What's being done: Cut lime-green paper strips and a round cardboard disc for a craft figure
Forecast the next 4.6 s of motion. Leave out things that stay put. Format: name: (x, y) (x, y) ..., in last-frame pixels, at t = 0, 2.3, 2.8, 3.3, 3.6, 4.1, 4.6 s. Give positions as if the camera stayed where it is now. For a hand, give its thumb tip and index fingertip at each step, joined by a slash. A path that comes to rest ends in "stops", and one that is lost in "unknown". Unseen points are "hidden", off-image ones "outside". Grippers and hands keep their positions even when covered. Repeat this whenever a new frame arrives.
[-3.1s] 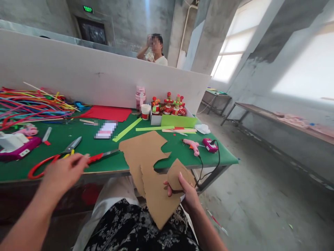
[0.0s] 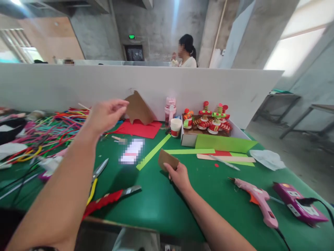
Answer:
small brown cardboard piece: (168, 161) (162, 158) (160, 159) (158, 161) (158, 161) (165, 156) (165, 191)
right hand: (163, 161)/(166, 169) (162, 163)/(161, 161) (162, 164)/(161, 164) (160, 166)/(159, 164) (160, 166)/(159, 165) (165, 160)/(164, 159) (165, 201)/(169, 188)

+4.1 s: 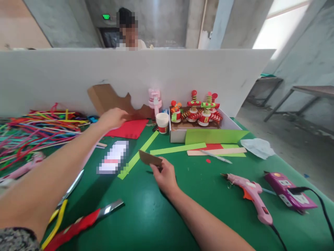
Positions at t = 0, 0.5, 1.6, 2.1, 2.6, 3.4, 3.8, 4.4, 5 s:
small brown cardboard piece: (150, 159) (147, 210) outside outside outside outside outside outside outside
scissors with yellow and red handles: (62, 204) (62, 204) (62, 204) (101, 237) outside outside outside outside outside
left hand: (128, 119)/(129, 114) outside/(105, 237) outside/(76, 244) unknown
right hand: (151, 164)/(149, 163) (146, 227)/(154, 203) outside outside outside outside outside outside outside

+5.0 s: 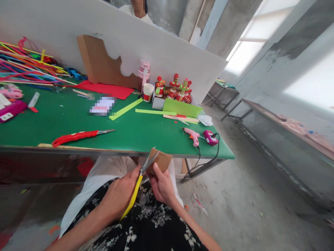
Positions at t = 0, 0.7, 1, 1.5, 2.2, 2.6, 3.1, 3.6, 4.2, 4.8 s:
small brown cardboard piece: (160, 161) (159, 161) (159, 162) (159, 163) (158, 163) (158, 163) (158, 165) (157, 166) stops
scissors with yellow and red handles: (138, 181) (138, 182) (137, 183) (136, 184) (135, 185) (135, 185) (134, 186) (132, 188) (132, 188) (130, 190)
left hand: (130, 184)/(139, 169) (132, 184)/(140, 171) (130, 185)/(138, 173) (129, 185)/(137, 174) (129, 187)/(136, 178) (129, 187)/(136, 179) (128, 189)/(134, 182) (124, 192)/(132, 184) (124, 193)/(131, 186) (122, 195)/(128, 190)
right hand: (155, 164)/(154, 162) (155, 163)/(155, 161) (154, 164)/(154, 162) (154, 165)/(154, 162) (154, 166)/(154, 161) (154, 165)/(153, 161) (154, 166)/(154, 162) (153, 170)/(153, 164) (154, 169)/(153, 165) (153, 172)/(153, 168)

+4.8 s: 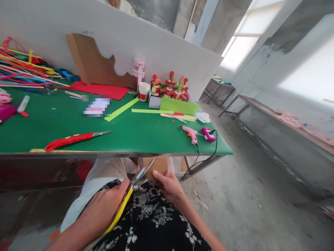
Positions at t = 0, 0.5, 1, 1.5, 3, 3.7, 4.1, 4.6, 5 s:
small brown cardboard piece: (156, 167) (152, 169) (159, 165) (158, 169) (158, 103) (162, 103) (158, 104) stops
scissors with yellow and red handles: (129, 191) (130, 189) (123, 180) (134, 188) hidden (144, 116) stops
left hand: (121, 197)/(128, 192) (128, 190)/(130, 188) (126, 182)/(133, 171) (126, 190)/(136, 179) unknown
right hand: (152, 172)/(151, 168) (147, 174)/(147, 171) (155, 170)/(155, 163) (154, 175)/(153, 168) (154, 100)/(157, 103) (159, 100)/(161, 101) (155, 102)/(157, 103) stops

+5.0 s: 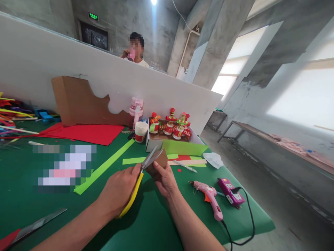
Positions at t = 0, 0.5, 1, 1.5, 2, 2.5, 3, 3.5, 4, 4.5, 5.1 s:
left hand: (133, 178)/(140, 167) (132, 180)/(140, 171) (132, 180)/(139, 175) (131, 182)/(138, 177) (132, 181)/(138, 175) (132, 185)/(139, 180) (133, 186)/(139, 182) (134, 182)/(139, 178) (137, 181)/(140, 177) (137, 183)/(139, 181) (136, 185)/(139, 182)
right hand: (154, 162)/(156, 157) (154, 162)/(156, 157) (155, 163)/(156, 157) (156, 163)/(156, 158) (157, 164)/(157, 158) (157, 164)/(157, 159) (159, 166)/(158, 159) (160, 158)/(160, 155) (158, 160)/(157, 157) stops

